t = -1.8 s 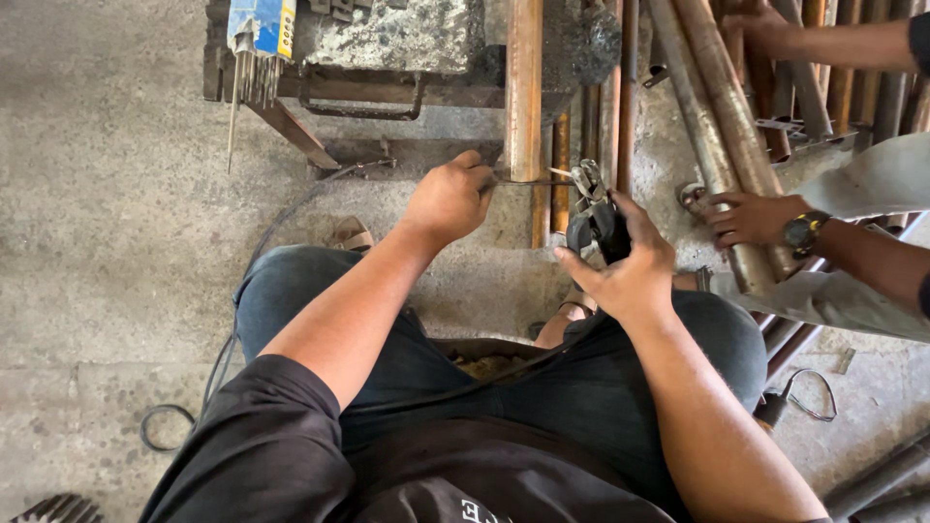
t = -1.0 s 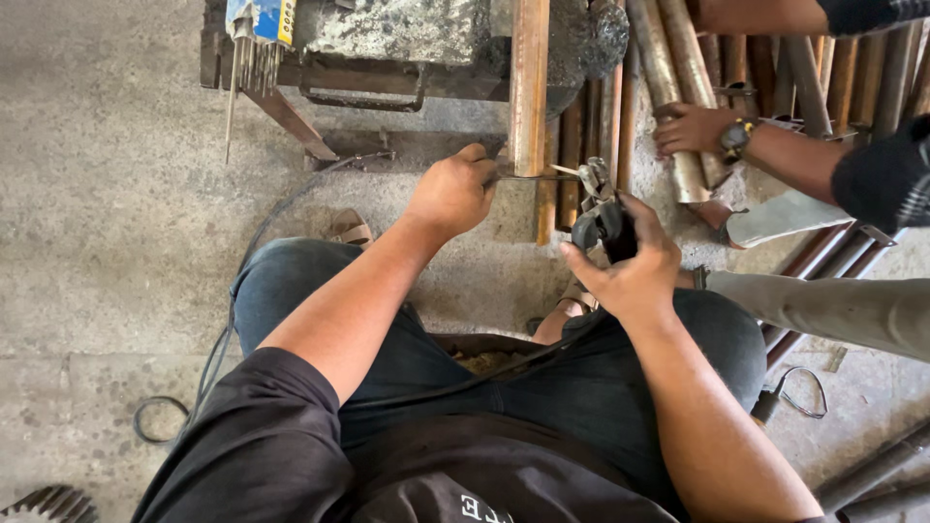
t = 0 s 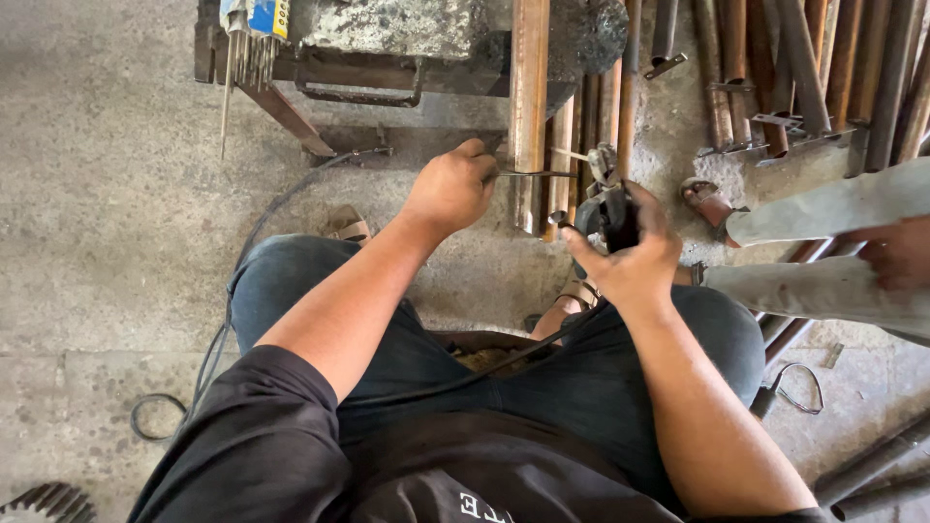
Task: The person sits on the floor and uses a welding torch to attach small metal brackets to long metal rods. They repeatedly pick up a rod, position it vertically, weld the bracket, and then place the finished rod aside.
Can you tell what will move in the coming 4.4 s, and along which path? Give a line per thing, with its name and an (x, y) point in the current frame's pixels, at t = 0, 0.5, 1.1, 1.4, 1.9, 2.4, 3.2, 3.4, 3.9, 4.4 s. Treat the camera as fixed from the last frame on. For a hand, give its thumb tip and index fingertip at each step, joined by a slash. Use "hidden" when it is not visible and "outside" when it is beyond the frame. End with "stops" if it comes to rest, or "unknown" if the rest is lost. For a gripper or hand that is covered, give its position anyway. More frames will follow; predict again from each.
black welding electrode holder: (610, 208) (655, 198) (596, 218) (583, 219) (592, 223) (587, 226) (590, 232) (592, 234) (607, 222) (653, 208)
right hand: (569, 231)/(619, 188) (620, 209)/(662, 182) (558, 243)/(609, 191) (547, 252)/(596, 195) (554, 250)/(593, 206) (555, 255)/(601, 202) (553, 255)/(601, 201) (553, 256)/(600, 202) (564, 246)/(622, 195) (620, 213)/(651, 187)

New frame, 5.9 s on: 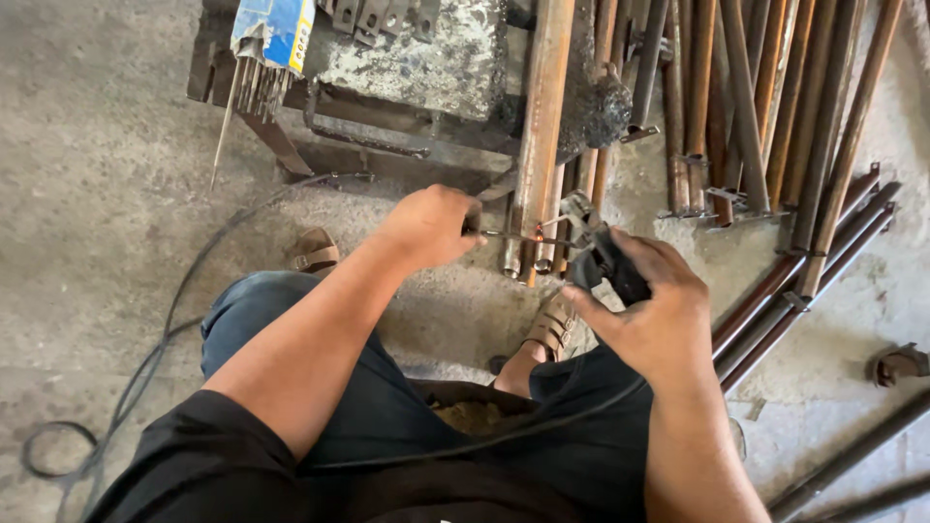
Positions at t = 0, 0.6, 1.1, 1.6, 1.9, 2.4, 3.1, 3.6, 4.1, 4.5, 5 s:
black welding electrode holder: (604, 256) (572, 251) (578, 258) (582, 260) (580, 259) (580, 258) (568, 265) (629, 261) (617, 264) stops
right hand: (572, 292)/(616, 233) (548, 291)/(582, 228) (550, 290)/(582, 228) (554, 289)/(583, 230) (551, 288)/(580, 226) (555, 293)/(590, 232) (546, 296)/(576, 237) (598, 292)/(641, 239) (591, 294)/(620, 242) (585, 299)/(620, 244) (587, 296)/(616, 250)

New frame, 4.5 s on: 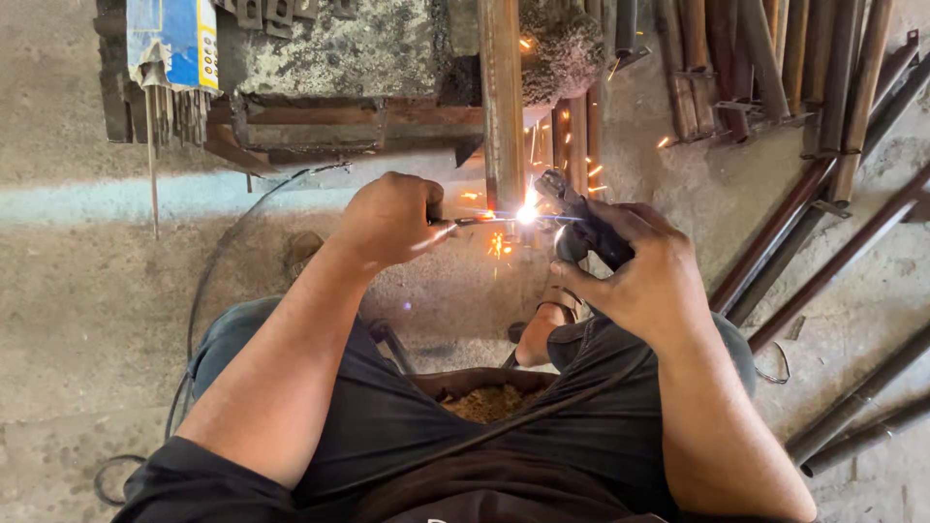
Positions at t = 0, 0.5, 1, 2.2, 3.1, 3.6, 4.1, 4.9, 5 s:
black welding electrode holder: (587, 230) (590, 232) (590, 231) (638, 222) (562, 266) (570, 269) (563, 266) (564, 259) (564, 258)
left hand: (454, 229)/(433, 220) (453, 233)/(428, 224) (456, 240)/(428, 224) (457, 233)/(435, 201) (455, 186)/(435, 171) (448, 174)/(432, 151) (452, 181)/(437, 171) stops
right hand: (561, 269)/(592, 201) (564, 265)/(584, 211) (567, 270)/(595, 205) (594, 257)/(635, 203) (536, 294)/(577, 237) (540, 291)/(569, 235) (534, 284)/(571, 228) stops

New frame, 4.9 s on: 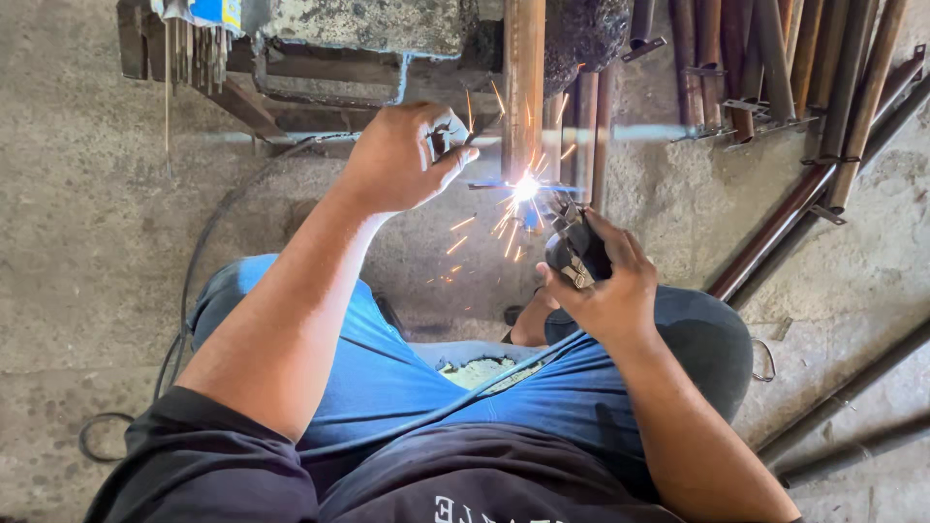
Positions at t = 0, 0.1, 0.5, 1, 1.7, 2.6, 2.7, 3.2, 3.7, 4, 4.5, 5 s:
black welding electrode holder: (578, 244) (578, 243) (579, 246) (580, 240) (577, 248) (576, 246) (574, 245) (577, 239) (574, 240) (615, 230) (730, 240) (752, 276)
long rusty metal pipe: (523, 90) (523, 90) (523, 90) (523, 90) (523, 90) (523, 90) (523, 90) (523, 90) (523, 90) (523, 90) (533, 54) (509, 5)
small flat metal bracket: (520, 186) (520, 186) (520, 186) (520, 186) (520, 186) (520, 186) (520, 186) (520, 186) (520, 186) (520, 186) (529, 194) (497, 202)
left hand: (470, 156)/(453, 145) (472, 155)/(455, 144) (473, 156)/(455, 142) (471, 154)/(453, 139) (471, 151)/(451, 141) (473, 156)/(455, 143) (473, 156)/(457, 146) (471, 156)/(454, 142) (474, 150)/(458, 138) (472, 141)/(456, 128) (532, 55)/(496, 44) (529, 62)/(493, 53)
right hand: (545, 268)/(591, 210) (545, 267)/(590, 211) (545, 270)/(592, 215) (548, 266)/(596, 210) (547, 267)/(593, 211) (540, 265)/(585, 211) (541, 266)/(584, 212) (548, 261)/(592, 208) (541, 260)/(584, 206) (578, 243)/(615, 200) (774, 240)/(721, 217) (796, 267)/(760, 252)

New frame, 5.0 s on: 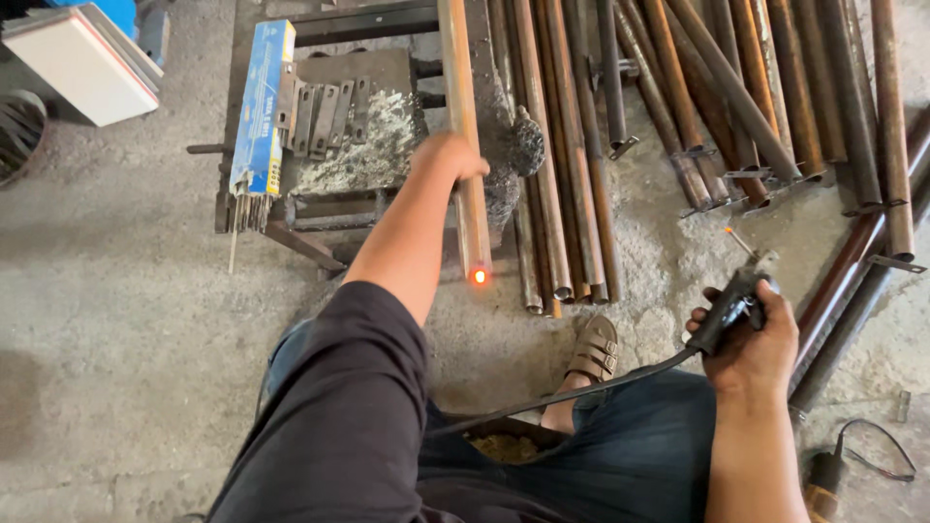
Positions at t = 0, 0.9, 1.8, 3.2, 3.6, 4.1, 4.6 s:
black welding electrode holder: (732, 305) (728, 342) (736, 396) (712, 422) (691, 394) (679, 368) (649, 284)
long rusty metal pipe: (464, 134) (456, 103) (747, 4) stops
small flat metal bracket: (478, 276) (453, 331) (819, 149) stops
long rusty metal pipe: (541, 145) (541, 145) (541, 145) (491, 161) (485, 115) (454, 96) (507, 11)
left hand: (485, 167)/(460, 167) (473, 230)/(449, 214) (645, 212)/(623, 179) (518, 294)/(497, 289) (528, 275)/(519, 279) (486, 194)/(476, 207) (478, 246)/(469, 253)
right hand: (769, 288)/(734, 281) (761, 325)/(736, 319) (768, 385)/(738, 376) (739, 416)/(697, 407) (711, 379)/(677, 381) (697, 344)/(680, 347) (666, 251)/(644, 262)

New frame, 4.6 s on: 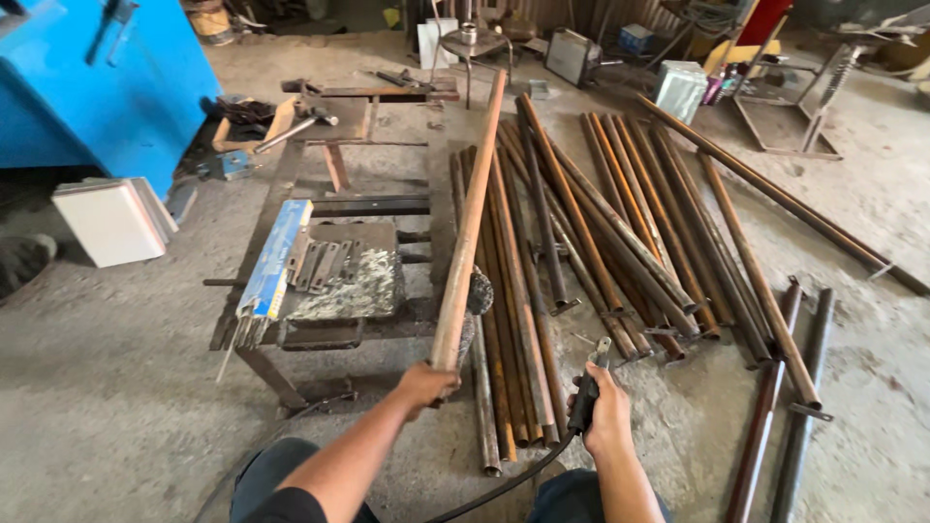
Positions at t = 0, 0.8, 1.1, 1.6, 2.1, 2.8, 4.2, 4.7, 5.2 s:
black welding electrode holder: (589, 392) (581, 392) (584, 396) (579, 386) (583, 387) (581, 379) (573, 389) (582, 394) (561, 386)
long rusty metal pipe: (472, 225) (432, 214) (421, 200) (413, 233) (409, 242) (399, 278) (378, 261) stops
small flat metal bracket: hidden hidden hidden hidden hidden hidden (305, 259) (351, 281) (438, 397)
left hand: (459, 379)/(452, 387) (473, 368)/(465, 383) (453, 356)/(441, 360) (448, 336)/(443, 354) (443, 345)/(435, 354) (432, 324)/(434, 339) (318, 293)/(312, 289) (340, 301)/(337, 306) (408, 398)/(412, 388)
right hand: (594, 364)/(583, 377) (585, 364)/(579, 373) (589, 367)/(583, 373) (579, 359)/(574, 368) (588, 356)/(581, 367) (587, 347)/(580, 356) (567, 364)/(569, 372) (575, 366)/(577, 376) (558, 361)/(560, 375)

